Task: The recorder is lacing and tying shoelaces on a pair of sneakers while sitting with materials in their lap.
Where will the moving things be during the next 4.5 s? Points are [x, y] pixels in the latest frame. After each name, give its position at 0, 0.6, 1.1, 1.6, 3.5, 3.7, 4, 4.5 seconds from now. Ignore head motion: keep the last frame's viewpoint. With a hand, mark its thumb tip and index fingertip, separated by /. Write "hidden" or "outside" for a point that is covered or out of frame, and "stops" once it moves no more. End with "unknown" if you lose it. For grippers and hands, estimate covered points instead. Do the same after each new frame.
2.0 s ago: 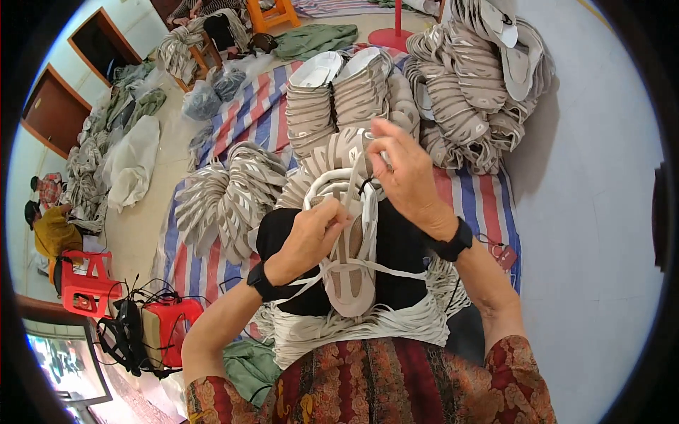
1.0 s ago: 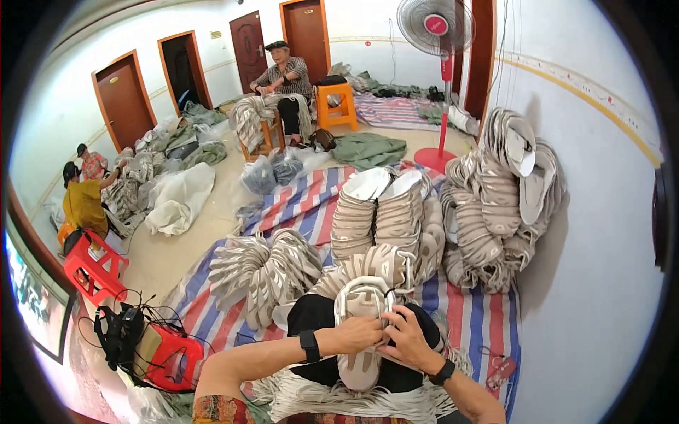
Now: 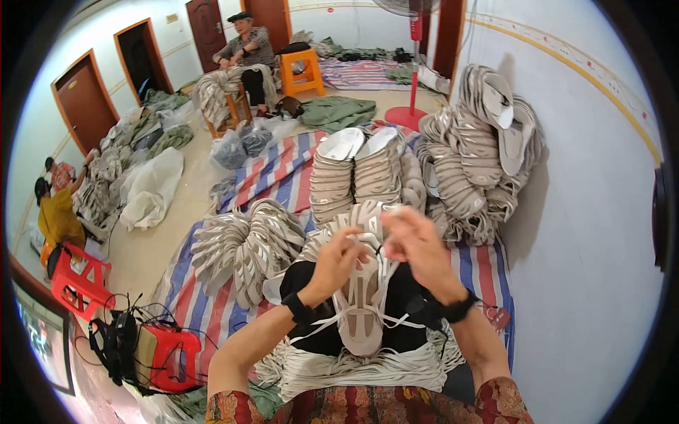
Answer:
flat cream shoelace: [361, 302] [354, 298] [351, 304] [356, 312] hidden hidden hidden [380, 285]
left hand: [359, 246]/[364, 233] [335, 216]/[338, 204] [328, 226]/[333, 213] [363, 355]/[375, 344] [382, 345]/[387, 337] [378, 357]/[382, 349] [379, 357]/[381, 350] [339, 273]/[339, 286]
right hand: [395, 222]/[385, 222] [343, 229]/[335, 237] [339, 236]/[331, 249] [366, 239]/[361, 242] unknown

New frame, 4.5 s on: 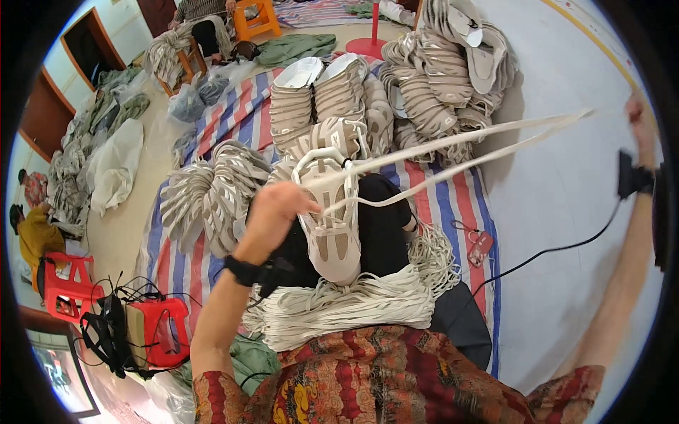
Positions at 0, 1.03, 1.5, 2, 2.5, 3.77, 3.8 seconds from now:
flat cream shoelace: [345, 199] [328, 228] [329, 227] [321, 225] [324, 231] [340, 230] [339, 231]
left hand: [298, 188]/[300, 204] [304, 227]/[301, 237] [279, 237]/[277, 244] [87, 305]/[87, 306] [54, 341]/[50, 336] [338, 206]/[341, 209] [337, 207]/[341, 209]
right hand: [631, 93]/[629, 98] [350, 213]/[358, 229] [377, 215]/[381, 220] [609, 215]/[608, 214] [634, 251]/[638, 249] [351, 216]/[351, 218] [350, 217]/[350, 220]

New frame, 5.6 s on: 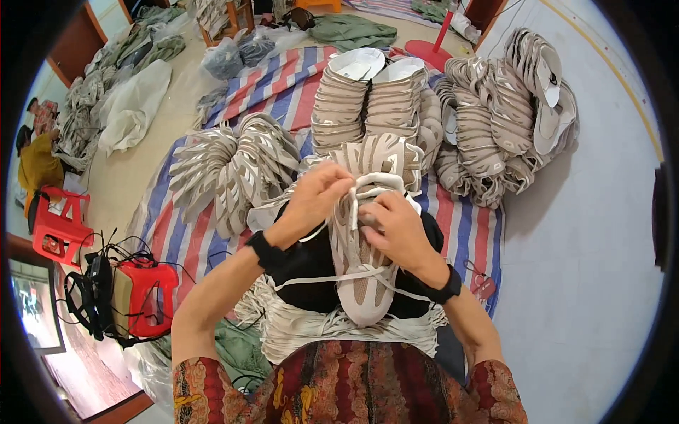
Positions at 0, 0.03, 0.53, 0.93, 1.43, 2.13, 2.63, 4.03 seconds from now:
flat cream shoelace: [363, 272] [363, 273] [361, 270] [359, 271] [359, 268] [350, 275] [346, 276] [366, 265]
left hand: [345, 183]/[349, 185] [339, 182]/[343, 182] [346, 261]/[345, 262] [341, 260]/[336, 258] [351, 260]/[349, 265] [344, 265]/[348, 245] [341, 261]/[343, 249] [339, 269]/[327, 267]
right hand: [371, 232]/[368, 219] [370, 233]/[367, 219] [366, 247]/[359, 235] [370, 254]/[362, 248] [371, 257]/[359, 246] [359, 261]/[354, 251] [359, 266]/[362, 260] [397, 247]/[394, 231]

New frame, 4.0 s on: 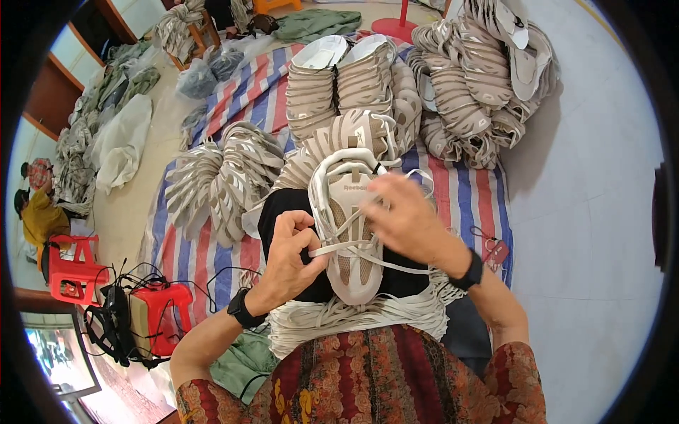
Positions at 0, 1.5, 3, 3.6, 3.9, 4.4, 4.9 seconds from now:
flat cream shoelace: [350, 245] [372, 255] [356, 232] stops
left hand: [325, 253]/[311, 253] [370, 239]/[374, 233] [211, 197]/[207, 191] [295, 223]/[293, 207] [326, 223]/[315, 238] [295, 225]/[289, 209] [303, 227]/[294, 235]
right hand: [379, 221]/[371, 205] [384, 245]/[388, 224] [434, 221]/[429, 193] [388, 227]/[391, 225] [381, 230]/[383, 249] [388, 225]/[384, 210] [395, 226]/[402, 229]

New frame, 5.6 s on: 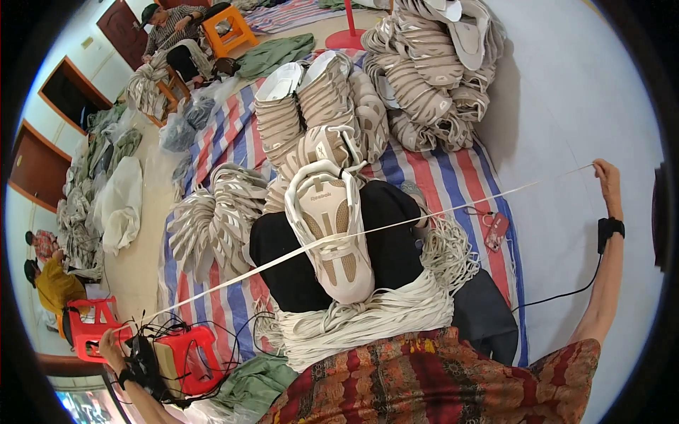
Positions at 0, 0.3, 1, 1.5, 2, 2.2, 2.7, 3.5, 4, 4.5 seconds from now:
flat cream shoelace: [335, 240] [337, 247] [335, 242] [345, 246] [334, 240] [322, 249] [318, 246] [319, 248] [339, 234] [331, 242]
left hand: [109, 333]/[109, 330] [92, 358]/[89, 357] [306, 219]/[312, 213] [346, 215]/[349, 215] [295, 230]/[299, 225] [306, 240]/[309, 242] [306, 242]/[305, 242] [311, 238]/[307, 241] [309, 247]/[313, 244] [307, 262]/[304, 260]
right hand: [595, 163]/[595, 164] [630, 185]/[630, 179] [368, 224]/[364, 226] [365, 224]/[362, 225] [342, 226]/[340, 214] [322, 236]/[316, 225] [330, 238]/[314, 229] [319, 236]/[311, 229] [468, 108]/[470, 105] [358, 186]/[358, 183]

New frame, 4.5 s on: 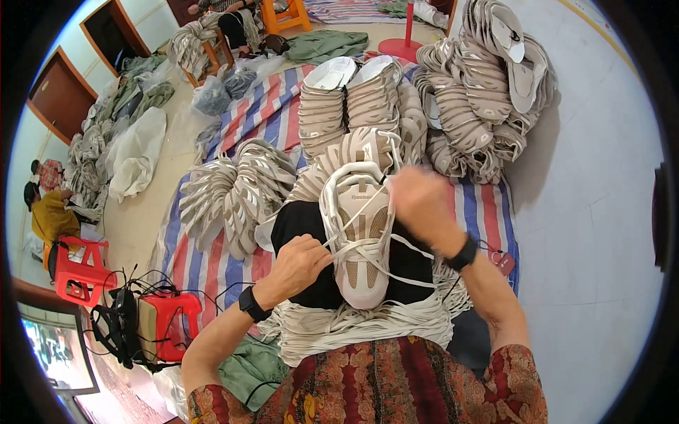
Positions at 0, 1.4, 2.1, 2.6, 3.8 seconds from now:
flat cream shoelace: [359, 244] [375, 256] [364, 236] [367, 230] [363, 236]
left hand: [329, 257]/[326, 254] [382, 235]/[383, 229] [291, 216]/[292, 205] [268, 192]/[266, 184] [339, 238]/[330, 227]
right hand: [399, 196]/[400, 193] [391, 237]/[393, 214] [403, 287]/[399, 262] [474, 224]/[468, 192] [391, 222]/[385, 214]

